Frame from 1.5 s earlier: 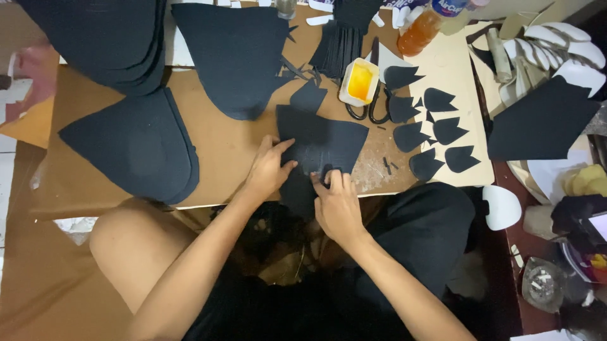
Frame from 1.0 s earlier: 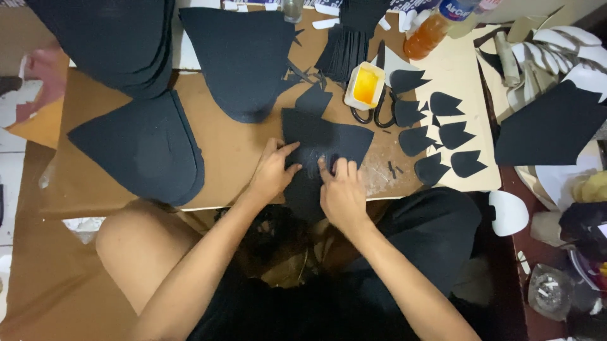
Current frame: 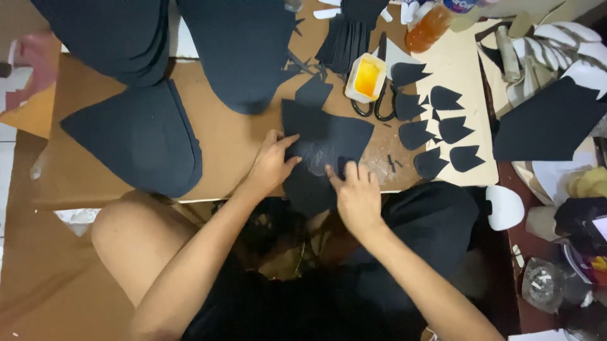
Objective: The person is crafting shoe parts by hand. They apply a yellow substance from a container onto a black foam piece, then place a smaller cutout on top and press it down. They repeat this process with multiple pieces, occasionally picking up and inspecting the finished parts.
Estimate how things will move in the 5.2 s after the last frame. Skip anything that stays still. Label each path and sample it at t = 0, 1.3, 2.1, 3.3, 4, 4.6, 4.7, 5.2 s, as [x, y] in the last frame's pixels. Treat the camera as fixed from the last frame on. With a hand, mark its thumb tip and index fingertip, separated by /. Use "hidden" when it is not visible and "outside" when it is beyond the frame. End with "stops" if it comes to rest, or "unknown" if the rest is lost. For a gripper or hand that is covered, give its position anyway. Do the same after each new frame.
left hand: [298, 159]/[298, 137] [299, 158]/[299, 136] [301, 158]/[287, 118] [296, 171]/[282, 144] [281, 161]/[270, 151] [328, 185]/[330, 174] [322, 186]/[323, 179] [312, 172]/[308, 170]
right hand: [339, 182]/[327, 171] [332, 187]/[318, 178] [339, 183]/[326, 180] [384, 152]/[415, 116] [443, 91]/[470, 61] [334, 175]/[335, 152] [331, 177]/[343, 167] [332, 175]/[359, 145]

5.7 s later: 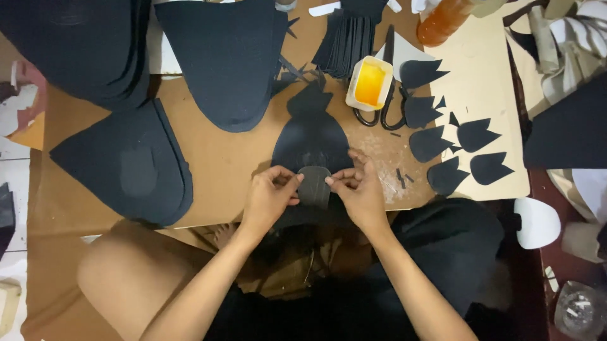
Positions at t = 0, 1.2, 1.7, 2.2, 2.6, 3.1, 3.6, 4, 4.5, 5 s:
small black tulip-shaped cutout: [314, 187] [313, 171] stops
left hand: [301, 178]/[298, 181] [301, 161]/[293, 167] [300, 160]/[291, 166] [296, 158]/[302, 154] [303, 169]/[303, 154] [305, 185]/[303, 156] [310, 193]/[296, 154] [310, 194]/[309, 163] [314, 180]/[315, 154] [320, 203]/[321, 168]
right hand: [329, 178]/[351, 153] [328, 160]/[352, 145] [327, 160]/[351, 143] [328, 158]/[343, 134] [323, 164]/[334, 132] [321, 170]/[321, 141] [344, 183]/[364, 149] [298, 199]/[318, 161] [301, 196]/[326, 151] [299, 230]/[322, 184]

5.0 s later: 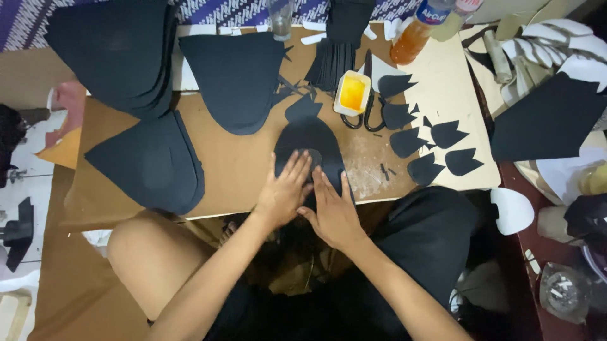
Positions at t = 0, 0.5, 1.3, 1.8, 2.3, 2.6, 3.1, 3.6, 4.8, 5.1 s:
large black foam shoe upper: [309, 169] [309, 169] [308, 167] [307, 170] [284, 152] [271, 214] outside [106, 44] stops
small black tulip-shaped cutout: [312, 163] [310, 163] [308, 164] [307, 167] [284, 158] [281, 210] hidden hidden hidden hidden
large black foam shoe upper: [233, 78] [233, 78] [233, 78] [233, 78] [233, 78] [233, 78] [233, 78] [233, 78] [241, 65] [248, 83]
left hand: [314, 190]/[314, 160] [345, 157]/[327, 127] [309, 129]/[297, 119] [318, 124]/[311, 120] [216, 115]/[216, 106] [250, 234]/[248, 223] outside [112, 81]/[121, 85] [229, 73]/[208, 59] [231, 77]/[223, 70]
right hand: [296, 210]/[315, 171] [363, 173]/[383, 159] [360, 165]/[385, 154] [363, 165]/[388, 152] [377, 168]/[389, 168] [373, 171]/[384, 159] [366, 167]/[385, 150] [361, 168]/[373, 152] [360, 167]/[379, 148] [358, 167]/[380, 156]

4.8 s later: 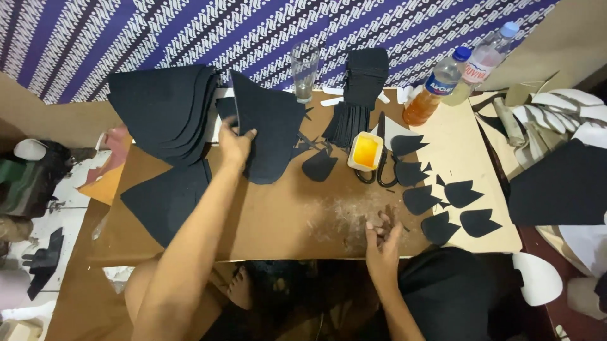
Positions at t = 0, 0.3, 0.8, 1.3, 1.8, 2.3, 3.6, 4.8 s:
large black foam shoe upper: [266, 125] [271, 143] [311, 234] [305, 229] [309, 225] [313, 221] stops
left hand: [254, 131]/[237, 118] [255, 137]/[249, 129] [290, 231]/[292, 213] [295, 209]/[289, 207] [297, 204]/[277, 191] [296, 213]/[295, 196] [292, 230]/[294, 199] [293, 231]/[295, 199]
right hand: [370, 224]/[390, 207] [368, 224]/[391, 214] [363, 166]/[374, 155] [363, 153]/[369, 154] [368, 164]/[376, 173] [364, 176]/[369, 191] [314, 226]/[305, 214] [330, 230]/[318, 209]

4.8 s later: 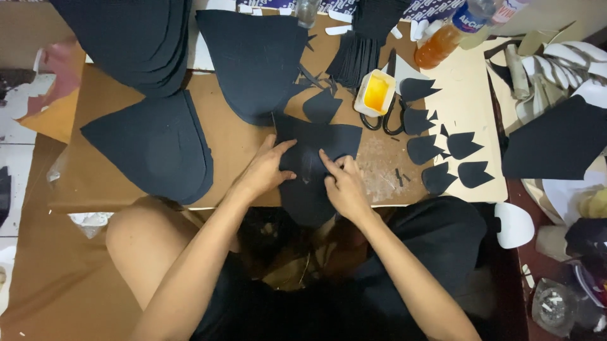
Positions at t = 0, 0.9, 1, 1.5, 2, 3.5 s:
right hand: [332, 177]/[320, 155] [325, 209]/[316, 190] [318, 209]/[310, 189] [323, 183]/[315, 163] [324, 202]/[312, 185] [324, 186]/[322, 165]

